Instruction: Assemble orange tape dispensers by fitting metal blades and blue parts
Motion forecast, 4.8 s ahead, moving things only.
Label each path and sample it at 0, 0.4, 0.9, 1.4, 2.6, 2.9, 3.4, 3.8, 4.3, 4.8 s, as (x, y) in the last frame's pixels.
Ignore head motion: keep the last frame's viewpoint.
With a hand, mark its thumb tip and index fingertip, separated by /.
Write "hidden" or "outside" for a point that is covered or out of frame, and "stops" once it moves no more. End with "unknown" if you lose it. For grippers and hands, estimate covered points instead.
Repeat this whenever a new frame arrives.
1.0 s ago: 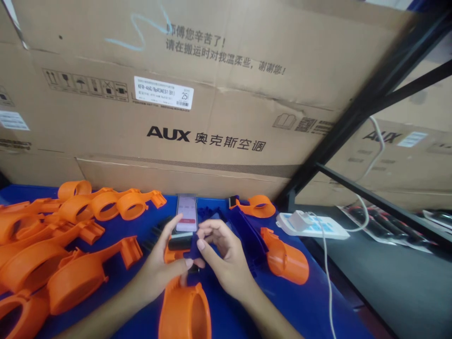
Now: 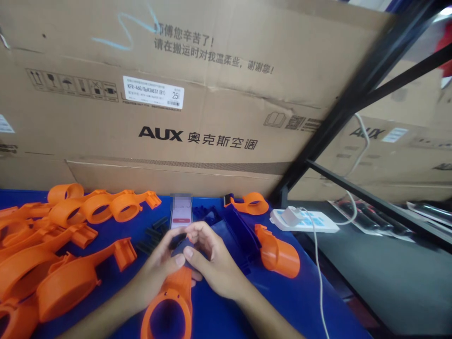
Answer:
orange tape dispenser body: (172, 299) (165, 282) (162, 292) (192, 286) (191, 266) (192, 263) (191, 263) (177, 229) (174, 231) (188, 254)
small blue end cap: (182, 245) (166, 229) (163, 235) (171, 246) (165, 238) (165, 236) (165, 241) hidden hidden hidden
long blue plastic cover: hidden (220, 236) (219, 236) (206, 237) (197, 239) (198, 239) (196, 239) (191, 248) (189, 253) (184, 238)
left hand: (186, 252)/(190, 229) (165, 229)/(178, 220) (160, 233)/(177, 217) (173, 245)/(182, 226) (173, 238)/(174, 216) (172, 237)/(173, 217) (170, 240)/(171, 214) (171, 246)/(168, 220) (174, 241)/(166, 225) (165, 225)/(167, 217)
right hand: (184, 245)/(186, 233) (223, 221)/(226, 226) (230, 227)/(231, 230) (214, 224)/(213, 227) (195, 242)/(187, 223) (194, 245)/(187, 230) (191, 248)/(188, 223) (183, 265)/(186, 228) (182, 268)/(183, 230) (198, 257)/(189, 229)

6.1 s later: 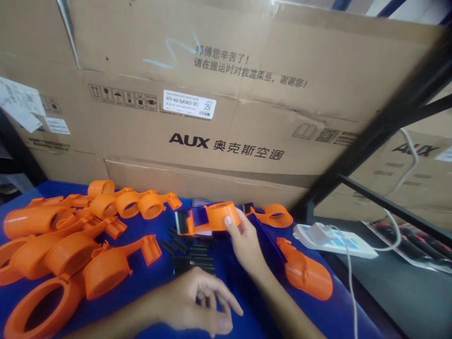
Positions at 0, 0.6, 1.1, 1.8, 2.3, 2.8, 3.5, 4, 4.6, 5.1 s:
orange tape dispenser body: (215, 218) (166, 212) (162, 223) stops
orange tape dispenser body: (154, 204) (154, 204) (152, 203) (178, 178) (218, 268) (191, 258) (173, 252) (173, 254) (172, 253) (178, 262)
metal blade: hidden hidden hidden hidden hidden hidden hidden hidden (205, 285) (218, 261)
left hand: (234, 325)/(243, 312) (230, 328)/(239, 314) (228, 323)/(236, 309) (230, 307)/(233, 300) (200, 233)/(218, 240) (194, 233)/(203, 232) (177, 225)/(186, 230) stops
right hand: (224, 214)/(221, 203) (170, 202)/(175, 208) (152, 205)/(151, 188) (185, 176)/(177, 164) (216, 260)/(210, 235) (226, 248)/(219, 230) (210, 284)/(209, 266) (204, 287)/(205, 288) (209, 277)/(207, 280) (226, 249)/(226, 253)

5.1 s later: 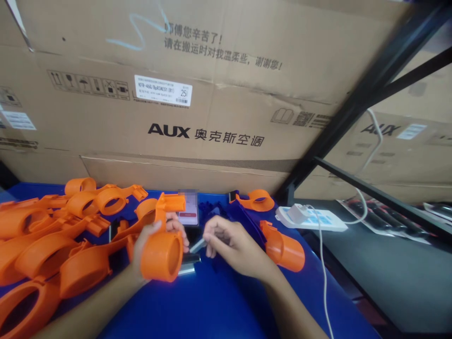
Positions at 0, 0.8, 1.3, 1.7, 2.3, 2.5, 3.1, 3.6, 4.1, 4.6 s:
orange tape dispenser body: (164, 252) (174, 264) (173, 265) (174, 264) (174, 264) (173, 263) (171, 265) (163, 256) (161, 254) (176, 267)
metal blade: (198, 246) (208, 210) (206, 212) (205, 213) (199, 212) (198, 211) (185, 209) (174, 203) (171, 201) (184, 211)
right hand: (206, 234)/(207, 237) (215, 212)/(214, 207) (213, 214)/(212, 209) (212, 216)/(210, 213) (215, 214)/(210, 209) (213, 216)/(207, 210) (204, 225)/(195, 215) (196, 241)/(190, 235) (195, 239)/(193, 235) (206, 226)/(202, 217)

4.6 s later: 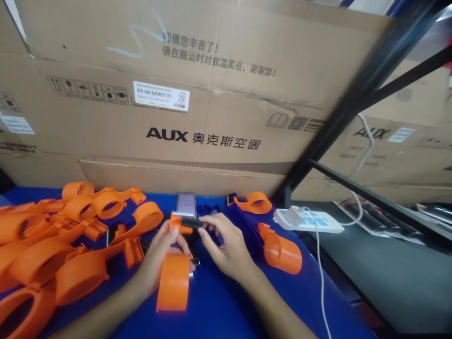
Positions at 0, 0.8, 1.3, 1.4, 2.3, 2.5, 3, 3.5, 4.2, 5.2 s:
orange tape dispenser body: (174, 271) (170, 280) (171, 285) (172, 284) (179, 283) (178, 289) (177, 286) (177, 286) (178, 286) (179, 292)
metal blade: (182, 214) (180, 219) (183, 222) (183, 222) (179, 221) (183, 226) (179, 221) (177, 221) (177, 220) hidden
small black roller: (191, 223) (180, 226) (182, 229) (183, 229) (179, 227) (183, 233) (178, 229) (177, 228) (176, 228) hidden
small blue end cap: hidden hidden hidden hidden (203, 230) (203, 233) (192, 231) (190, 230) (189, 230) (191, 242)
left hand: (180, 225)/(185, 232) (181, 226)/(182, 250) (183, 227)/(180, 246) (185, 228)/(182, 240) (187, 231)/(185, 230) (189, 235)/(187, 234) (188, 233)/(184, 231) (185, 230)/(183, 228) (186, 230)/(184, 226) (196, 245)/(201, 229)
right hand: (205, 229)/(200, 220) (205, 229)/(199, 215) (223, 272)/(209, 255) (213, 259)/(206, 248) (205, 227)/(203, 228) (204, 230)/(203, 233) (199, 239)/(193, 229) (198, 237)/(194, 234) (196, 239)/(195, 239) (194, 238)/(199, 228)

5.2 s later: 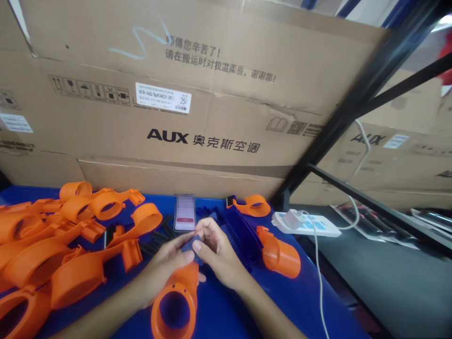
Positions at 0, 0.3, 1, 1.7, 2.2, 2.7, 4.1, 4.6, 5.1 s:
orange tape dispenser body: (177, 296) (176, 297) (180, 291) (180, 291) (185, 284) (189, 273) (181, 224) stops
small blue end cap: (190, 245) (189, 246) (174, 238) (175, 239) (172, 235) (170, 231) hidden hidden hidden
long blue plastic cover: hidden hidden (241, 218) (244, 216) (203, 240) (198, 236) (195, 243) stops
left hand: (195, 247)/(200, 231) (197, 249)/(204, 233) (176, 228)/(199, 249) (178, 230)/(195, 246) (178, 230)/(192, 232) (175, 226)/(183, 218) (179, 236)/(169, 215) (177, 233)/(166, 218) (177, 233)/(165, 220)
right hand: (194, 240)/(198, 230) (192, 242)/(198, 235) (241, 217)/(245, 214) (253, 202)/(254, 206) (201, 234)/(200, 231) (196, 247)/(189, 219) (196, 254)/(192, 223) (197, 254)/(192, 225) (199, 256)/(193, 228)

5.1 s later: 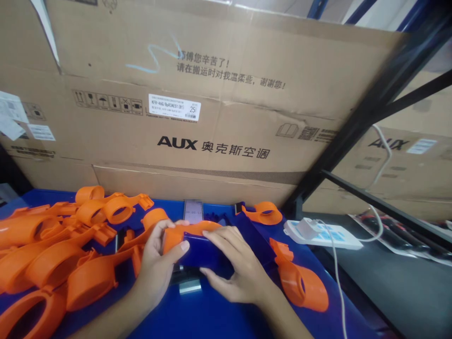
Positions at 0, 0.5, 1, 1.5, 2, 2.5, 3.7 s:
orange tape dispenser body: (189, 231) (210, 258) (204, 242) (224, 221) (179, 196) (162, 203) (167, 208)
long blue plastic cover: (203, 252) (211, 239) (212, 232) (218, 205) (179, 189) hidden hidden
left hand: (187, 241)/(174, 227) (182, 236)/(183, 220) (169, 219)/(182, 224) (190, 235)/(195, 236) (195, 245)/(193, 261) (193, 242)/(192, 258) (195, 240)/(191, 255)
right hand: (209, 266)/(203, 236) (217, 250)/(214, 225) (209, 262)/(219, 213) (235, 217)/(237, 202) (180, 192)/(188, 185) (166, 188)/(172, 203) (287, 263)/(278, 236)

